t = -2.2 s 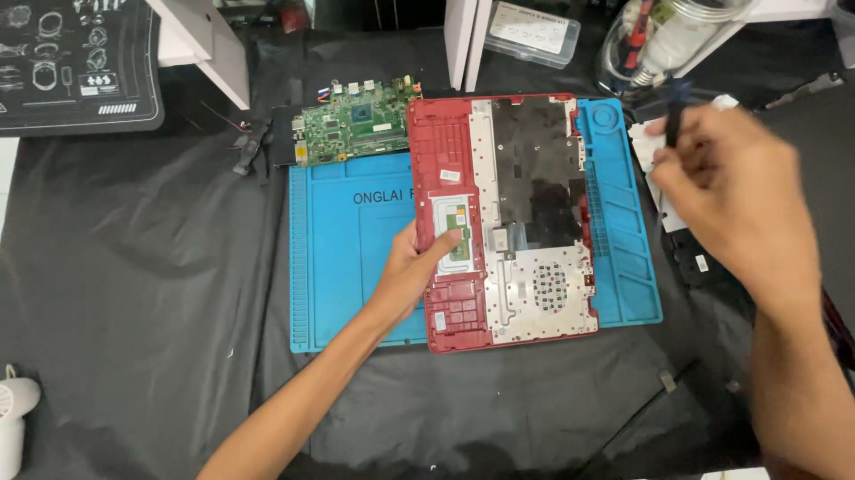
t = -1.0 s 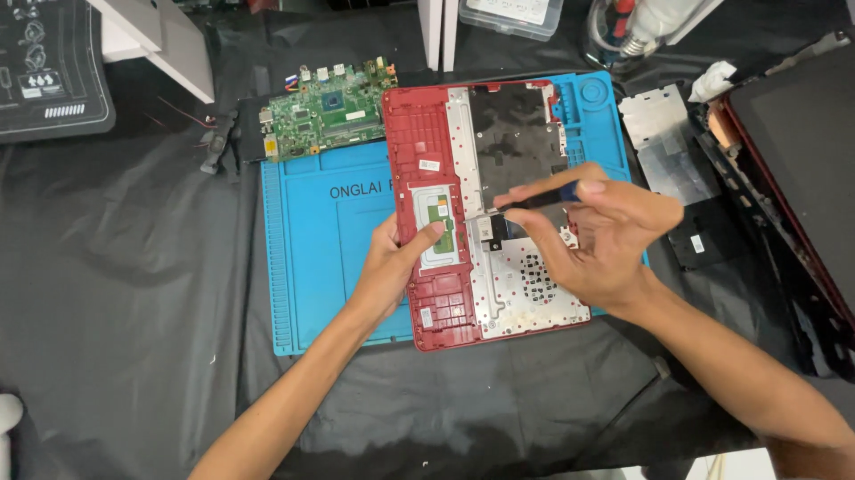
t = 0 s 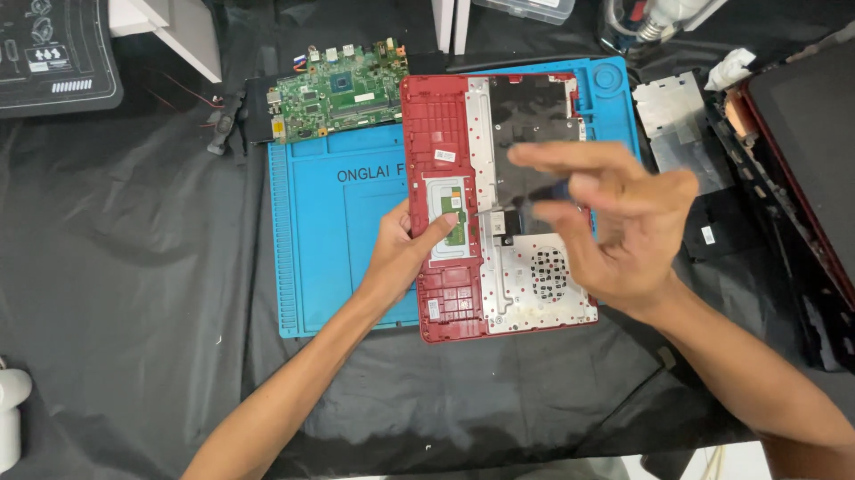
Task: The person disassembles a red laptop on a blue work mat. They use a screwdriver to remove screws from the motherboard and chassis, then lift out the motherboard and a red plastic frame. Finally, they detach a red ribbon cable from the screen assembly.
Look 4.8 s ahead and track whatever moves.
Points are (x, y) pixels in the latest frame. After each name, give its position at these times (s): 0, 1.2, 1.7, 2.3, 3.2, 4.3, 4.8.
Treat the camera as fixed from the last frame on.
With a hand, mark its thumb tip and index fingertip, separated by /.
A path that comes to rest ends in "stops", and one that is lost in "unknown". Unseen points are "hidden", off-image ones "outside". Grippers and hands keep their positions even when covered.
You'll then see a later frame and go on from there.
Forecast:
black and blue screwdriver: (541, 195) (539, 193) (536, 194) (538, 192) (539, 194) (536, 171) (535, 174)
left hand: (453, 218)/(457, 197) (440, 209)/(452, 185) (442, 210)/(453, 189) (451, 217)/(453, 186) (451, 217)/(455, 186) (452, 220)/(425, 163) (454, 221)/(438, 153)
right hand: (543, 197)/(570, 180) (536, 202)/(606, 168) (534, 205)/(605, 165) (535, 202)/(603, 165) (533, 204)/(603, 165) (567, 161)/(595, 131) (556, 170)/(602, 128)

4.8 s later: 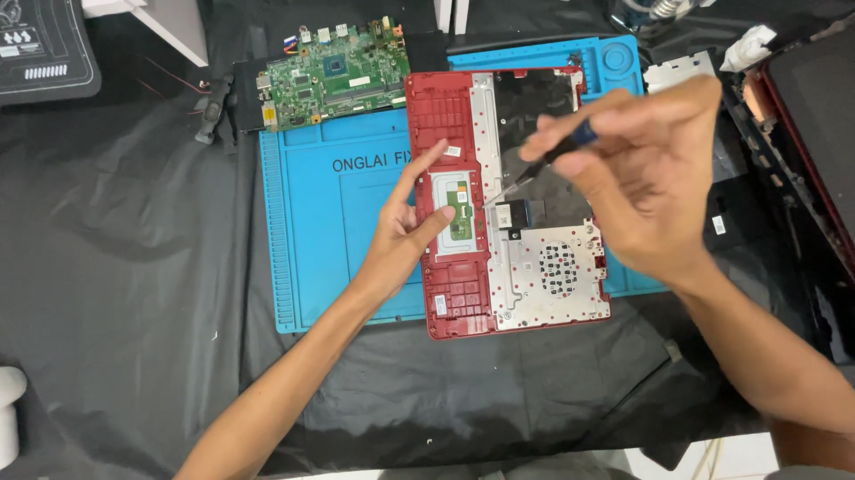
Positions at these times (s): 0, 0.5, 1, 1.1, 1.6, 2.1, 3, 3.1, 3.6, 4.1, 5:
black and blue screwdriver: (540, 164) (546, 177) (544, 167) (543, 171) (547, 177) (540, 165) (586, 98) (585, 98) (578, 102) (593, 93) (612, 50)
touchpad with green circuit board: (454, 212) (455, 212) (455, 213) (454, 213) (455, 213) (456, 213) (457, 213) (457, 213) (454, 238) stops
left hand: (454, 213)/(437, 141) (453, 210)/(463, 168) (453, 210)/(468, 176) (453, 211)/(469, 178) (453, 211)/(470, 185) (454, 211)/(471, 186) (458, 214)/(472, 200) (457, 218)/(471, 205) (464, 225)/(469, 206) (463, 224)/(468, 217) (466, 235)/(474, 230)
right hand: (562, 160)/(614, 115) (540, 187)/(619, 135) (538, 192)/(613, 129) (549, 170)/(617, 130) (540, 190)/(618, 133) (546, 182)/(606, 124) (646, 47)/(688, 4) (648, 48)/outside (634, 62)/outside (631, 70)/outside (599, 75)/(589, 53)

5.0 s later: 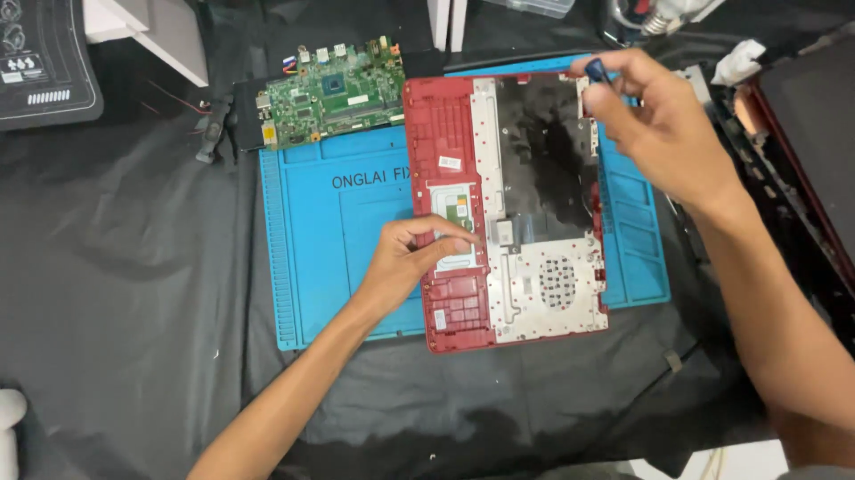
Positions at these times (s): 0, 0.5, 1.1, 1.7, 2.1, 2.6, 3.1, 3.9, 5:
red laptop palmrest frame: (506, 211) (513, 228) (513, 256) (539, 285) (555, 311) (560, 293) (570, 267) (491, 268) (478, 244)
black and blue screwdriver: (598, 77) (646, 223) (641, 253) (663, 263) (664, 275) (666, 274) (692, 259) (609, 254) (595, 243)
touchpad with green circuit board: (453, 225) (453, 225) (453, 225) (453, 225) (453, 225) (453, 225) (447, 272) (286, 116) (298, 32)
left hand: (465, 250)/(472, 245) (456, 245)/(461, 242) (449, 265)/(452, 258) (408, 271)/(412, 253) (529, 124)/(522, 123) (541, 85)/(537, 82) (438, 301)/(436, 216) (255, 129)/(265, 121) (288, 85)/(274, 31)
right hand: (588, 100)/(578, 80) (600, 221)/(604, 207) (603, 234)/(607, 211) (623, 244)/(622, 227) (618, 264)/(613, 251) (617, 263)/(610, 254) (658, 245)/(654, 224) (567, 225)/(563, 212) (552, 220)/(540, 207)

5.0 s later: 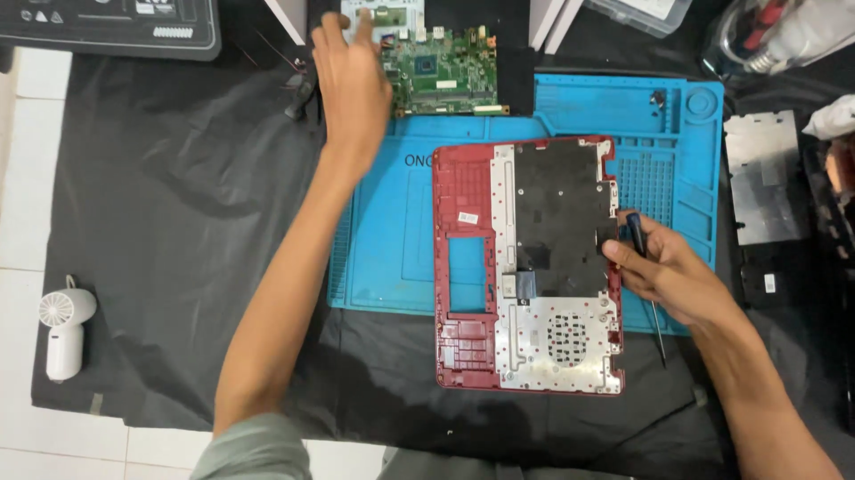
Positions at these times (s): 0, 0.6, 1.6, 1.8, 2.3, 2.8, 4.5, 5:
red laptop palmrest frame: (528, 264) (502, 283) (180, 240) (172, 240) (196, 250) stops
black and blue screwdriver: (649, 283) (636, 280) (350, 238) (427, 223) (470, 257) (478, 233) (609, 169) (633, 133)
touchpad with green circuit board: (385, 19) (361, 40) stops
left hand: (363, 69)/(359, 13) (387, 247)/(418, 228) (103, 211)/(75, 198) (122, 206)/(98, 184) (462, 260)/(473, 218) (448, 233)/(463, 222) (550, 196)/(583, 165) (604, 168)/(616, 135)
right hand: (608, 250)/(597, 233) (596, 241)/(588, 219) (297, 214)/(286, 195) (393, 217)/(375, 179) (544, 266)/(553, 207) outside unknown

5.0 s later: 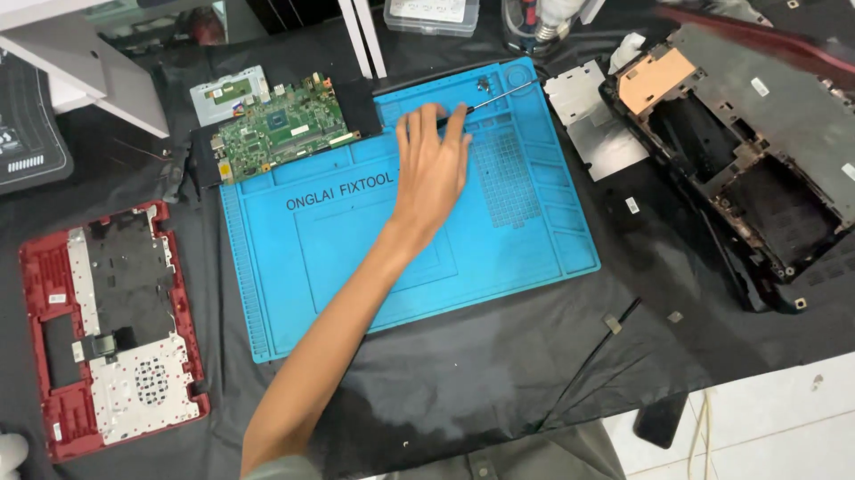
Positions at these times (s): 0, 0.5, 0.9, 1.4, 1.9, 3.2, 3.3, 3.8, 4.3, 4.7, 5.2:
red laptop screen assembly: hidden (546, 92) (340, 115) (338, 193) (311, 231) (306, 210) (304, 208) (306, 208) (305, 205) (301, 200) (313, 193)
left hand: (464, 142)/(461, 112) (519, 240)/(479, 161) (360, 163)/(333, 113) (282, 211)/(256, 159) (371, 231)/(396, 185) (471, 189)/(477, 153) (467, 188)/(476, 150) (466, 174)/(475, 139) (463, 172)/(489, 119) (467, 170)/(488, 115) (449, 178)/(457, 114)

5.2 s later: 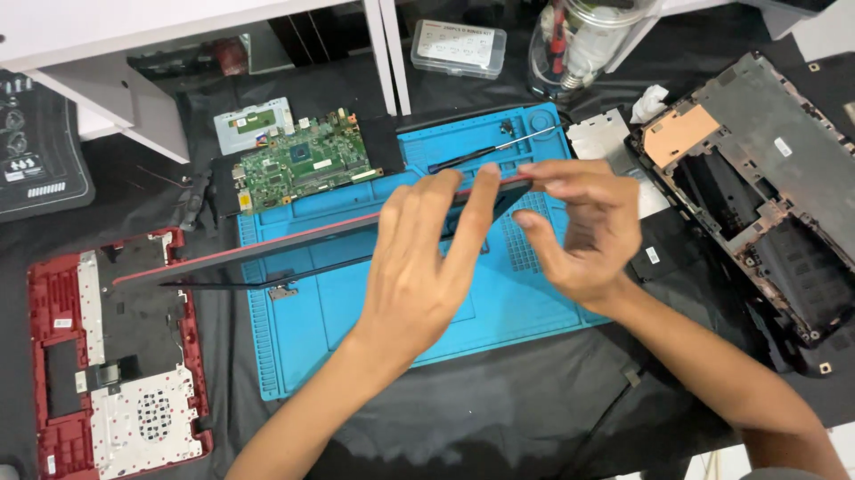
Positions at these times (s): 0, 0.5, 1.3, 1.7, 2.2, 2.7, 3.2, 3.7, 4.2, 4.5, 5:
red laptop screen assembly: (327, 236) (313, 260) (299, 253) (293, 257) (328, 251) (338, 233) (338, 230) (337, 237) (334, 237) (301, 244) (297, 243)
left hand: (469, 229)/(483, 170) (413, 231)/(402, 203) (418, 234)/(404, 190) (411, 237)/(402, 192) (359, 255)/(356, 215) (358, 246)/(354, 197) (307, 255)/(301, 214) (301, 255)/(297, 237) (288, 262)/(291, 233) (202, 275)/(195, 250) (214, 273)/(205, 243)
right hand: (516, 212)/(555, 185) (502, 209)/(511, 197) (470, 207)/(459, 199) (460, 213)/(465, 194) (435, 224)/(440, 208) (400, 231)/(405, 213) (369, 232)/(358, 219) (368, 229)/(371, 209) (328, 241)/(326, 226) (300, 241)/(297, 233) (257, 252)/(256, 234)

